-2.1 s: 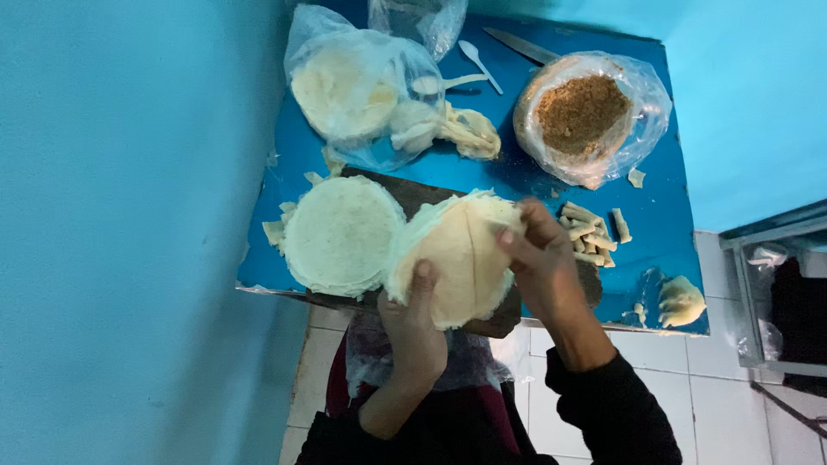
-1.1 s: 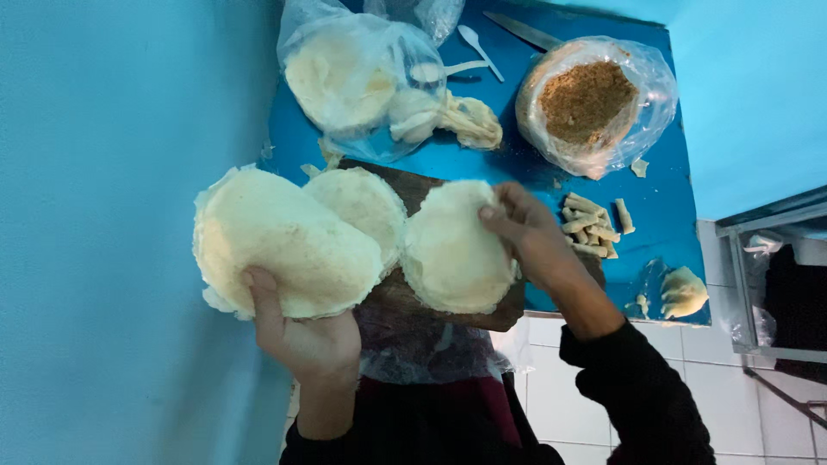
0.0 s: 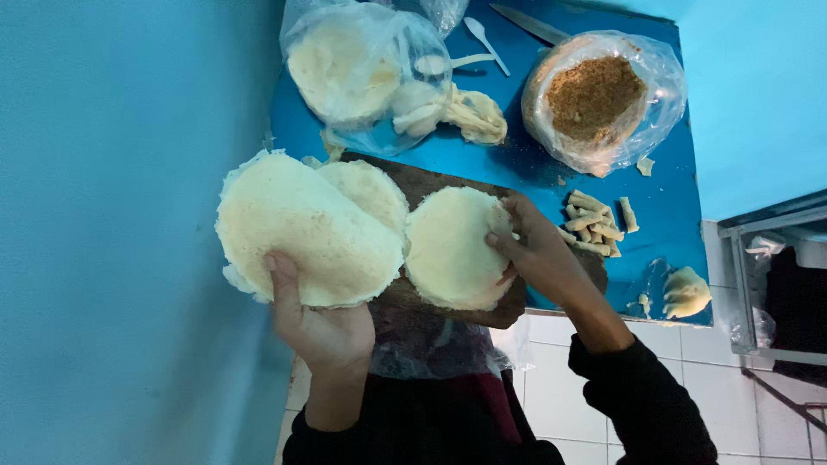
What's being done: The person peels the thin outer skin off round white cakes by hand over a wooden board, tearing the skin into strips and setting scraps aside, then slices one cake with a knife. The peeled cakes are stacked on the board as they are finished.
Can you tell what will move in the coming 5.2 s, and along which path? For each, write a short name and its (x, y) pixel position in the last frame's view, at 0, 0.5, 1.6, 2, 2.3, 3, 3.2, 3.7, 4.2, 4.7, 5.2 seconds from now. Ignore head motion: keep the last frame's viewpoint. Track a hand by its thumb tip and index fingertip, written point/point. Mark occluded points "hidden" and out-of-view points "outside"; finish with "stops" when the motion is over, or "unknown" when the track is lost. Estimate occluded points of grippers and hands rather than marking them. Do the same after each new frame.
bunch of thin round white wrappers: (306, 234) (326, 231) (337, 224) (403, 217) (446, 219) (456, 219) (457, 225) (447, 244) (373, 229) (290, 229) (308, 229)
thin round white wrapper: (460, 248) (467, 245) (475, 241) (511, 204) (511, 204) (511, 204) (511, 204) (511, 204) (511, 204) hidden hidden
thin round white wrapper: hidden hidden hidden hidden hidden hidden hidden (505, 230) (546, 213) (478, 225) (467, 237)
left hand: (273, 263)/(274, 223) (290, 258)/(296, 219) (299, 249)/(307, 210) (352, 245)/(379, 212) (417, 257)/(446, 233) (450, 257)/(469, 229) (442, 255)/(464, 233) (434, 259)/(442, 243) (318, 250)/(326, 218) (250, 251)/(252, 211) (274, 250)/(273, 212)
right hand: (489, 236)/(495, 209) (496, 249)/(503, 214) (515, 294)/(498, 274) (495, 276)/(494, 254) (457, 269)/(459, 248) (486, 264)/(478, 250) (499, 249)/(489, 237) (536, 205)/(533, 201) (598, 185)/(592, 170) (518, 184)/(513, 177) (500, 217)/(496, 193)

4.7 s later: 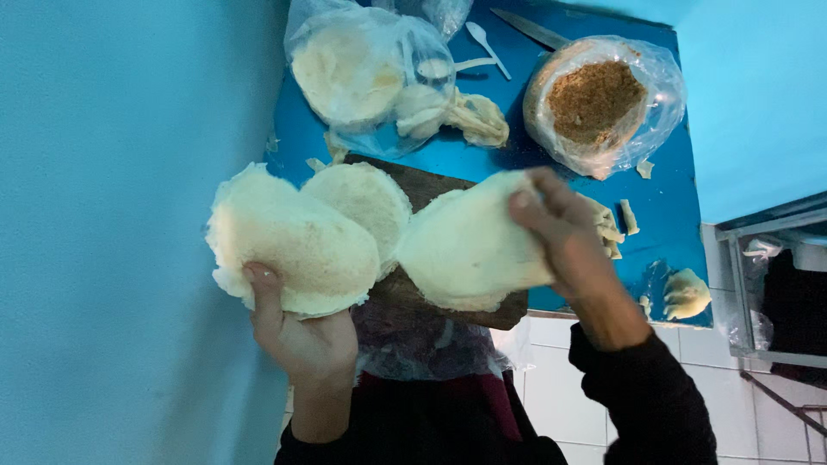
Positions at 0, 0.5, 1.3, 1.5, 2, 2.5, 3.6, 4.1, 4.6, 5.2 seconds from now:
bunch of thin round white wrappers: (292, 245) (309, 246) (316, 249) (326, 246) (329, 243) (332, 242) (436, 236) (449, 253) (278, 256) (321, 247)
thin round white wrapper: (476, 239) (464, 250) (464, 249) (462, 247) (460, 246) (460, 247) (480, 213) (480, 213) (480, 213) hidden
thin round white wrapper: hidden hidden hidden hidden hidden hidden hidden (510, 245) (586, 226) (468, 244)
left hand: (253, 269)/(254, 228) (276, 267)/(274, 229) (286, 270)/(282, 233) (294, 268)/(288, 231) (297, 263)/(297, 226) (297, 262)/(296, 224) (420, 250)/(427, 227) (414, 255)/(427, 232) (244, 277)/(254, 229) (277, 267)/(280, 228)
right hand: (514, 200)/(509, 192) (497, 230)/(492, 207) (487, 297)/(487, 263) (482, 273)/(480, 261) (485, 278)/(480, 258) (487, 300)/(475, 282) (490, 252)/(488, 244) (503, 228)/(503, 208) (569, 200)/(571, 172) (504, 225)/(509, 213)

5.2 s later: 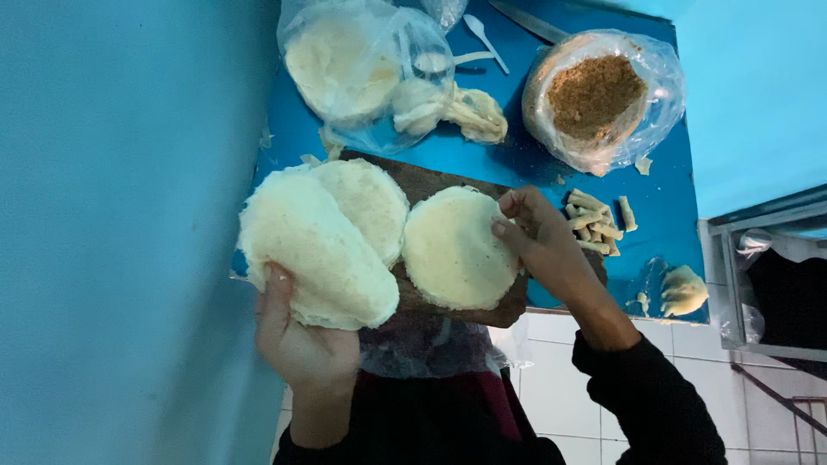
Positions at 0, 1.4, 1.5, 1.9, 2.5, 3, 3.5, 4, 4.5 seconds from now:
bunch of thin round white wrappers: (317, 251) (349, 246) (358, 244) (429, 226) (449, 237) (398, 237) (312, 239) (328, 246) (333, 253)
thin round white wrapper: (461, 248) (459, 248) (461, 245) (494, 212) (494, 212) (494, 212) hidden hidden hidden
thin round white wrapper: hidden hidden hidden hidden hidden (552, 228) (479, 234) (464, 245) (468, 246)
left hand: (273, 271)/(276, 231) (308, 262)/(318, 230) (315, 260)/(327, 227) (401, 252)/(423, 226) (431, 246)/(428, 212) (343, 252)/(337, 216) (274, 256)/(268, 220) (292, 256)/(286, 220) (304, 261)/(296, 226)
right hand: (499, 227)/(504, 215) (491, 230)/(495, 207) (493, 229)/(495, 206) (441, 280)/(444, 259) (509, 226)/(486, 216) (608, 209)/(601, 198) (536, 197)/(526, 180) (506, 230)/(507, 213) (469, 298)/(470, 284)

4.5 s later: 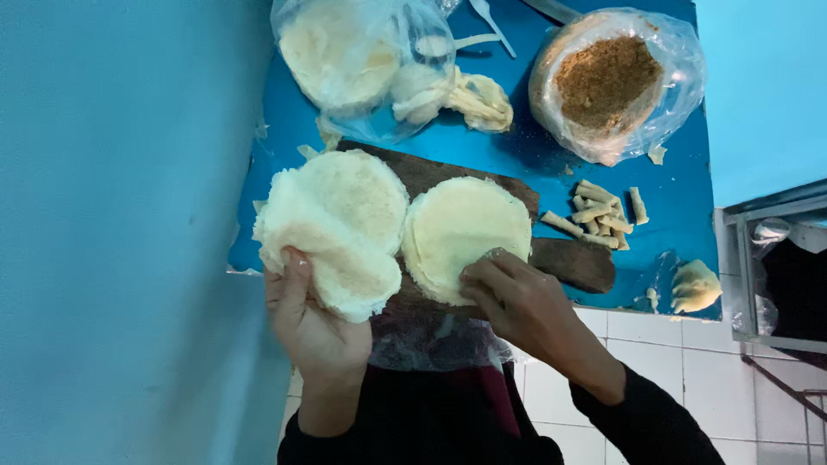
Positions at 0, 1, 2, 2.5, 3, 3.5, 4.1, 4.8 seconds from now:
bunch of thin round white wrappers: (326, 248) (331, 248) (321, 250) (338, 243) (351, 244) (421, 215) (435, 209) (447, 222)
thin round white wrapper: (468, 239) (472, 234) (467, 238) (458, 239) (467, 235) (481, 208) stops
left hand: (295, 257)/(287, 220) (295, 255)/(293, 222) (292, 259)/(285, 223) (308, 247)/(302, 212) (323, 250)/(318, 216) (391, 237)/(413, 207) (422, 236)/(430, 195) (442, 248)/(428, 203)
right hand: (468, 293)/(469, 278) (452, 284)/(452, 279) (527, 199)/(526, 181) (505, 237)/(521, 228) (518, 230)/(525, 216) (437, 263)/(437, 243) (454, 253)/(456, 240) (479, 247)/(477, 242)

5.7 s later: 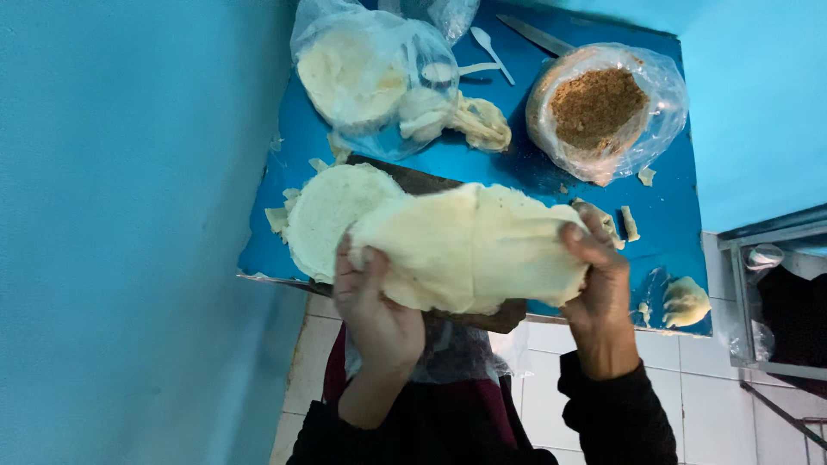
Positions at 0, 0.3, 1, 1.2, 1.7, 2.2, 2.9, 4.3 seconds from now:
bunch of thin round white wrappers: (411, 251) (352, 244) (397, 316) (394, 319) (321, 300) (315, 290) (310, 303) (480, 222)
thin round white wrapper: (530, 248) (564, 235) (494, 256) (495, 275) (461, 255) (457, 254) (457, 252) (443, 217)
left hand: (371, 254)/(358, 222) (296, 250)/(285, 219) (448, 268)/(449, 261) (441, 274)/(430, 288) (422, 239)/(412, 230) (420, 234)/(396, 214) (395, 266)/(395, 243) (472, 256)/(475, 214)
right hand: (570, 233)/(566, 217) (627, 226)/(621, 200) (525, 225)/(512, 212) (529, 251)/(521, 232) (492, 226)/(499, 227) (498, 217)/(505, 200) (478, 310)/(473, 299) (487, 266)/(497, 250)

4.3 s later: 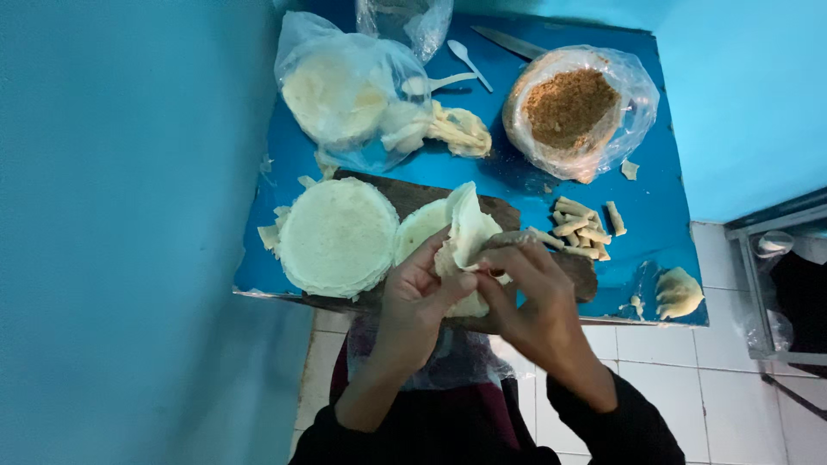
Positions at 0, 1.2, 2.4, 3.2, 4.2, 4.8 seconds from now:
bunch of thin round white wrappers: (465, 235) (358, 294) hidden (454, 269) (449, 244) (460, 258)
thin round white wrapper: hidden (565, 247) (457, 257) (450, 224) stops
left hand: (460, 269)/(461, 227) (389, 268)/(373, 218) (411, 241)/(402, 235) (434, 264)/(446, 257) (453, 273)/(461, 236) (449, 271)/(457, 251)
right hand: (475, 277)/(483, 261) (555, 202)/(547, 201) (478, 220)/(482, 212) (494, 238)/(502, 220) (472, 285)/(485, 260) (476, 273)/(487, 242)

